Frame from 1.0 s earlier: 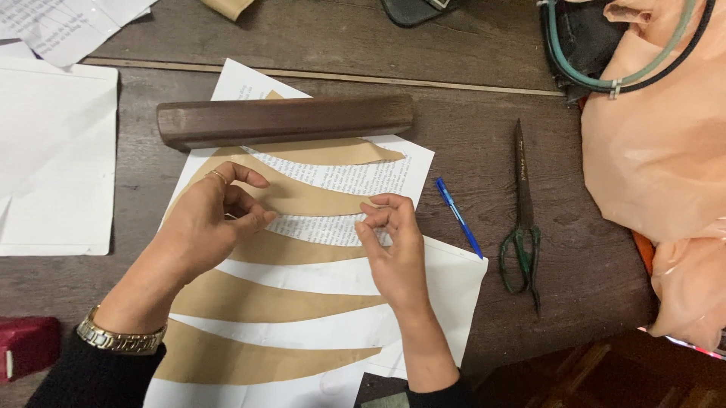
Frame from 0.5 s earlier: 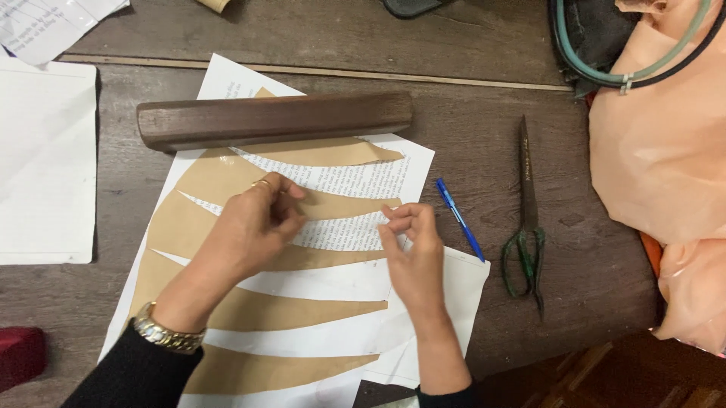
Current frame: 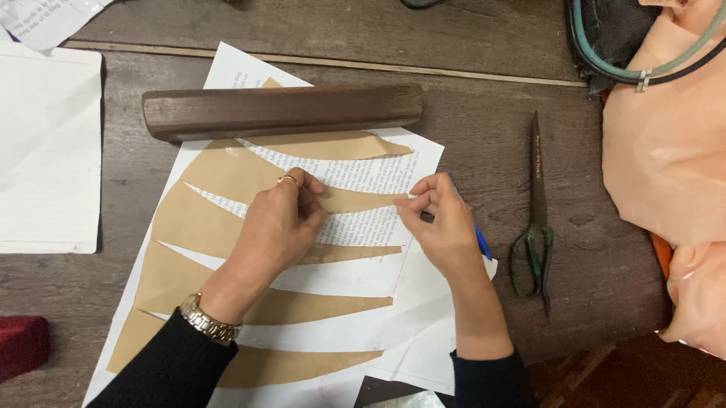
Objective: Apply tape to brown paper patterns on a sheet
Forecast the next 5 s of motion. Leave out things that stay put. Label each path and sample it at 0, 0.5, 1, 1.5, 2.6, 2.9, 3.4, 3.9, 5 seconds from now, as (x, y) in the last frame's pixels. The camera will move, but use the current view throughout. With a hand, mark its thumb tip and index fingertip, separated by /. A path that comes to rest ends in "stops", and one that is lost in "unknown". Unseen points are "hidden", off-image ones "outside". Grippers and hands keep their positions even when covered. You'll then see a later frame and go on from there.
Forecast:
red tape dispenser: (22, 346) (22, 346) (22, 346) (22, 346) (22, 346) (22, 346) (22, 346) (22, 346) (2, 338)
left hand: (315, 218)/(319, 199) (319, 214)/(319, 195) (322, 214)/(319, 195) (323, 213)/(320, 196) (356, 233)/(366, 218) (354, 235)/(379, 209) (354, 241)/(384, 211) (292, 264)/(301, 250) outside
right hand: (404, 213)/(415, 196) (405, 211)/(412, 192) (406, 210)/(411, 193) (406, 211)/(409, 193) (404, 212)/(408, 194) (407, 211)/(415, 196) (444, 209)/(457, 214) (410, 233)/(411, 237) outside

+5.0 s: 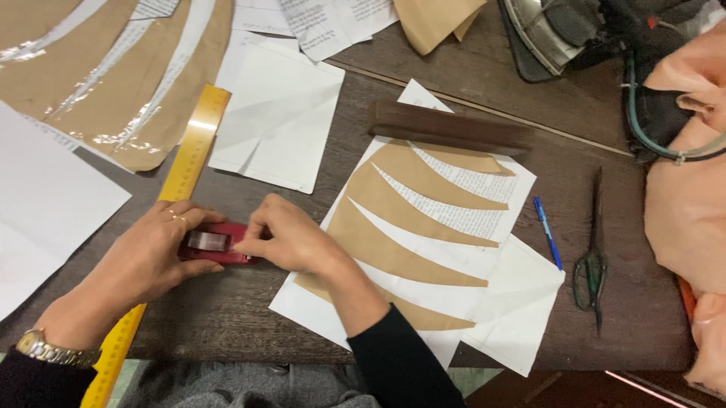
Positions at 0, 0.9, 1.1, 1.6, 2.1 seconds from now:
red tape dispenser: (213, 243) (239, 239) (243, 237) (248, 258) (248, 258)
strip of clear tape: hidden (283, 241) (286, 242) (296, 220) (358, 216)
left hand: (219, 270)/(223, 224) (240, 261)/(252, 224) (265, 257)/(261, 228) (271, 230)/(270, 232) (329, 228)/(331, 219)
right hand: (236, 248)/(259, 252) (303, 246)/(303, 245) (305, 244)/(303, 241) (307, 235)/(301, 230) (373, 243)/(373, 222)

